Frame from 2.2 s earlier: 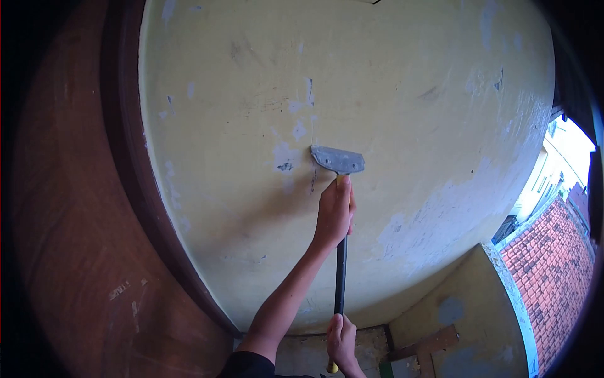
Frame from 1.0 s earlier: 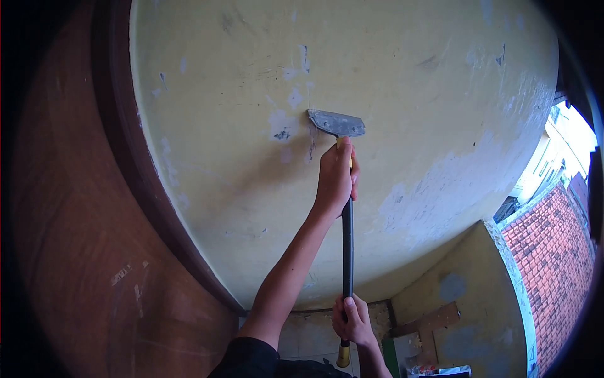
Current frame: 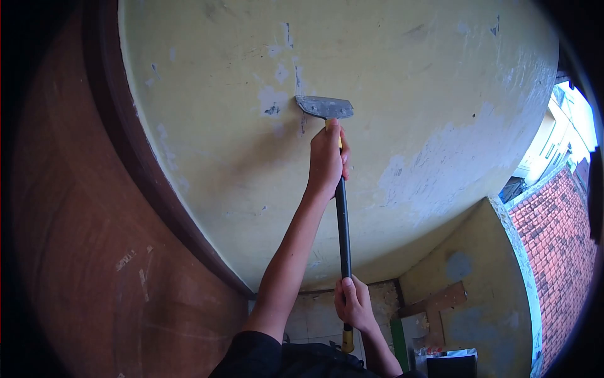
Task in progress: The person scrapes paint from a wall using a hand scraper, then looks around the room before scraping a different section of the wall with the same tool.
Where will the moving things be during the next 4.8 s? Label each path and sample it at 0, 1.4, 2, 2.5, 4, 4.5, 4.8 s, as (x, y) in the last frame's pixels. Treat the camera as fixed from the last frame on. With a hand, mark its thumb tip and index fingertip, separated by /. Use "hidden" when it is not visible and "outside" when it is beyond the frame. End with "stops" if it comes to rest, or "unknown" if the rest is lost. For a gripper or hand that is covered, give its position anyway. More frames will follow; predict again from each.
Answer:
long-handled paint scraper with black and yellow handle: (343, 217) (338, 216) (318, 225) (351, 287) (420, 289) (386, 306) (360, 315)
left hand: (334, 120)/(346, 138) (331, 121)/(342, 141) (331, 120)/(337, 139) (278, 314)/(278, 316) (275, 341)/(277, 346) unknown
right hand: (347, 278)/(340, 291) (343, 274)/(336, 290) (316, 274)/(308, 287) (355, 326)/(354, 331) (398, 312)/(394, 322) unknown

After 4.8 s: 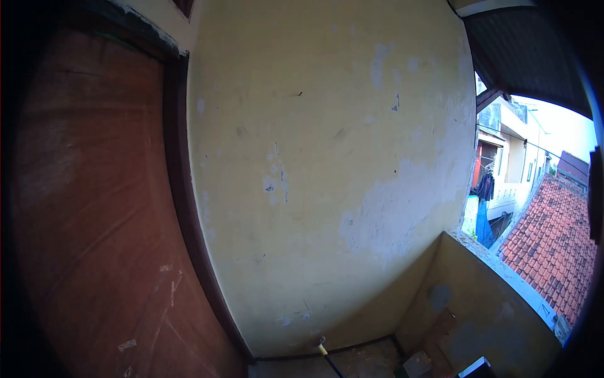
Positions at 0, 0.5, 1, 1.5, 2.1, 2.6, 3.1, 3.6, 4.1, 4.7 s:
long-handled paint scraper with black and yellow handle: (343, 328) (302, 339) (303, 295) (296, 281) (302, 266) (305, 265) (303, 257) stops

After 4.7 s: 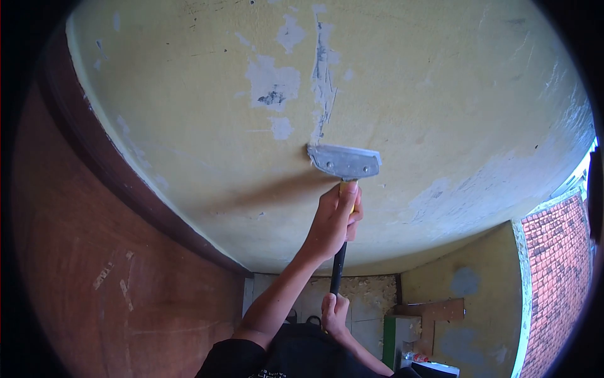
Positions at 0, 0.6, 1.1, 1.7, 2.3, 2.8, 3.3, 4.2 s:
left hand: (351, 181)/(356, 206) (352, 188)/(356, 211) (354, 180)/(358, 205) (353, 192)/(358, 214) (353, 190)/(356, 212) (358, 183)/(359, 207) (351, 199)/(354, 220) (356, 175)/(360, 199)

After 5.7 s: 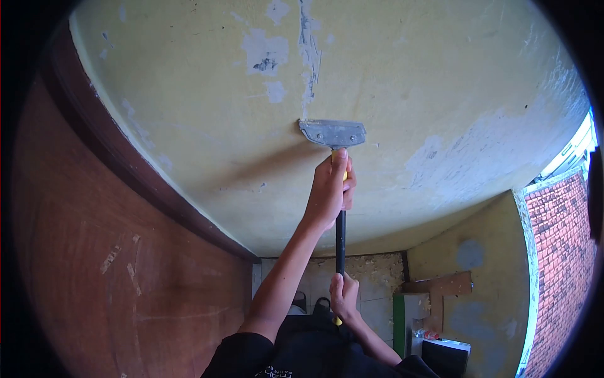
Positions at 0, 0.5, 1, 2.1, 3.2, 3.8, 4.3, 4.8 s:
long-handled paint scraper with black and yellow handle: (341, 225) (338, 223) (337, 225) (336, 222) (347, 217) (344, 215) (348, 202) (479, 221)
left hand: (342, 148)/(349, 172) (340, 144)/(347, 169) (338, 146)/(346, 170) (334, 142)/(342, 168) (344, 142)/(355, 166) (339, 138)/(351, 162) (296, 222)/(312, 224) (276, 290)/(276, 295)
right hand: (337, 272)/(335, 285) (334, 272)/(332, 287) (332, 275)/(330, 287) (334, 275)/(333, 290) (351, 278)/(346, 294) (344, 271)/(339, 287) (368, 271)/(360, 285) (450, 262)/(433, 272)

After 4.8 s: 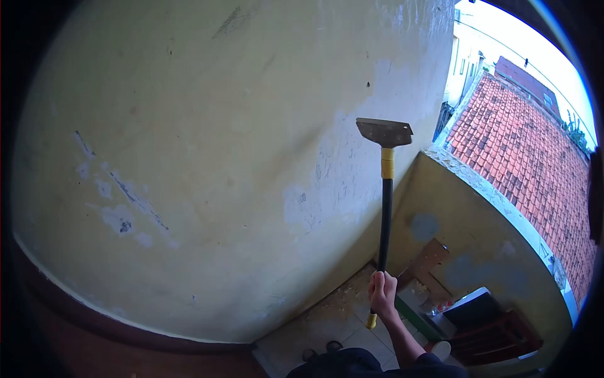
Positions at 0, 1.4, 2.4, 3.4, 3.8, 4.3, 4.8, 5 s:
long-handled paint scraper with black and yellow handle: (386, 217) (262, 305) (261, 308) (256, 312) (256, 308) (244, 310) (231, 311) (230, 313)
left hand: (275, 364)/(278, 367) (215, 275)/(238, 273) (215, 271)/(235, 271) (208, 272)/(229, 272) (204, 270)/(226, 269) (195, 271)/(217, 273) (183, 274)/(204, 274) (183, 276)/(205, 280)
right hand: (379, 271)/(373, 285) (292, 329)/(300, 341) (290, 329)/(298, 342) (287, 336)/(296, 349) (289, 333)/(299, 345) (275, 336)/(285, 348) (264, 340)/(275, 352) (263, 340)/(275, 353)

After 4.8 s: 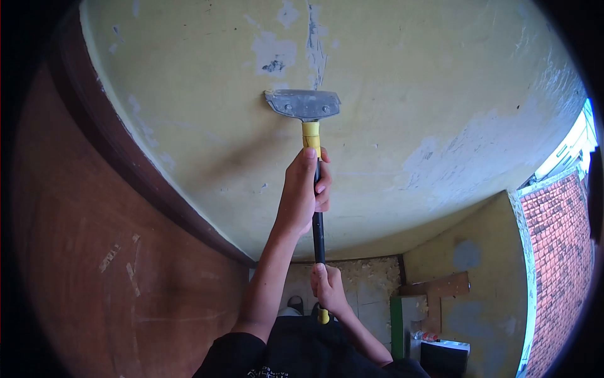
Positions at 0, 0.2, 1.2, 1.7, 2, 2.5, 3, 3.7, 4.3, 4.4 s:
long-handled paint scraper with black and yellow handle: (318, 217) (313, 219) (303, 202) (325, 204) (320, 209) (311, 210) (299, 205) (315, 209) (318, 196) (306, 183)
left hand: (309, 149)/(328, 162) (304, 152)/(321, 170) (286, 129)/(307, 151) (299, 134)/(324, 154) (298, 133)/(323, 152) (295, 135)/(315, 156) (287, 127)/(308, 149) (296, 131)/(317, 154) (287, 113)/(314, 138) (276, 95)/(306, 121)
right hand: (318, 265)/(316, 283) (315, 265)/(314, 283) (308, 251)/(309, 273) (338, 259)/(335, 274) (331, 265)/(328, 282) (317, 265)/(314, 280) (305, 256)/(302, 273) (321, 262)/(319, 282) (326, 253)/(324, 270) (317, 246)/(315, 261)

